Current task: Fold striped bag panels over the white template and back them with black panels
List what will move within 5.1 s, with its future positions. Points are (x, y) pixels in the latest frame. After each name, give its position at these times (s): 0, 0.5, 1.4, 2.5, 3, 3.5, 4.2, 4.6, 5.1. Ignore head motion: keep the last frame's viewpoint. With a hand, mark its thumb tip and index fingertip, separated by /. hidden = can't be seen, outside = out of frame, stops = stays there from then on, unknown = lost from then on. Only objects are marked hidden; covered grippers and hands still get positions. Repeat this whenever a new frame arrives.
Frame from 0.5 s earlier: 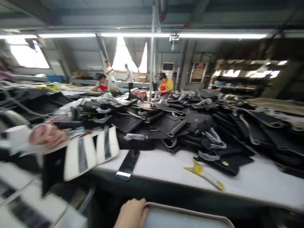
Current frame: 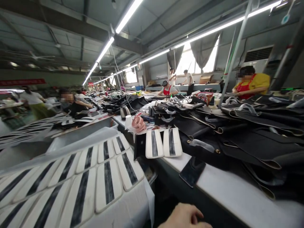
cream panel with black stripe: (154, 143) (154, 143) (145, 118) outside outside hidden outside outside outside
left hand: (200, 214)/(194, 206) (151, 152)/(153, 155) (138, 130)/(139, 131) outside outside outside outside outside outside

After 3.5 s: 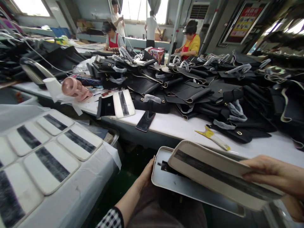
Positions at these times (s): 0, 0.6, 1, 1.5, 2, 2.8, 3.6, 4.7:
white slotted template in cream-rimmed black bag body: (183, 184) (192, 187) (191, 181) (193, 181) (197, 180) (199, 183) stops
cream panel with black stripe: (219, 176) (194, 175) (192, 167) (196, 163) (202, 166) (208, 168) (213, 172) (222, 169)
left hand: (156, 156)/(163, 160) (156, 156)/(160, 156) (158, 157)/(162, 156) (154, 155)/(161, 157) (161, 151)/(156, 155) (159, 160)/(154, 163) (161, 160)/(153, 162) (159, 160)/(160, 146)
right hand: (246, 177)/(238, 172) (198, 168)/(188, 157) (176, 175)/(169, 159) (164, 176)/(160, 158) (164, 176)/(161, 158) (165, 175)/(163, 156) (165, 176)/(164, 157) (188, 156)/(182, 154)

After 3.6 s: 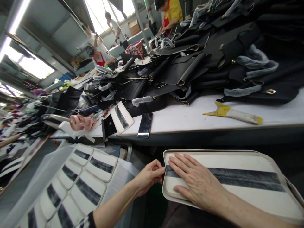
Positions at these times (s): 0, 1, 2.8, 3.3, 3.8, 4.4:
white slotted template in cream-rimmed black bag body: (227, 185) (223, 186) (216, 178) (208, 178) (205, 171) (210, 177)
cream panel with black stripe: (227, 179) (223, 179) (213, 174) (208, 174) (205, 169) (214, 178)
left hand: (165, 168)/(160, 171) (166, 167)/(163, 151) (291, 220)/(297, 193) (287, 218)/(288, 195) (282, 214)/(287, 192) (271, 176)/(290, 177)
right hand: (178, 185)/(169, 163) (192, 158)/(186, 155) unknown

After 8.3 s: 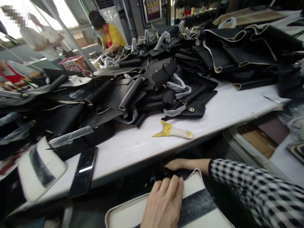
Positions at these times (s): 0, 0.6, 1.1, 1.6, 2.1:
white slotted template in cream-rimmed black bag body: (169, 209) outside outside outside outside
cream panel with black stripe: (173, 212) (169, 227) outside outside outside
left hand: (180, 198)/(182, 179) (146, 203)/(147, 194) (132, 213)/(139, 205) (121, 218)/(125, 207) (101, 215)/(119, 204)

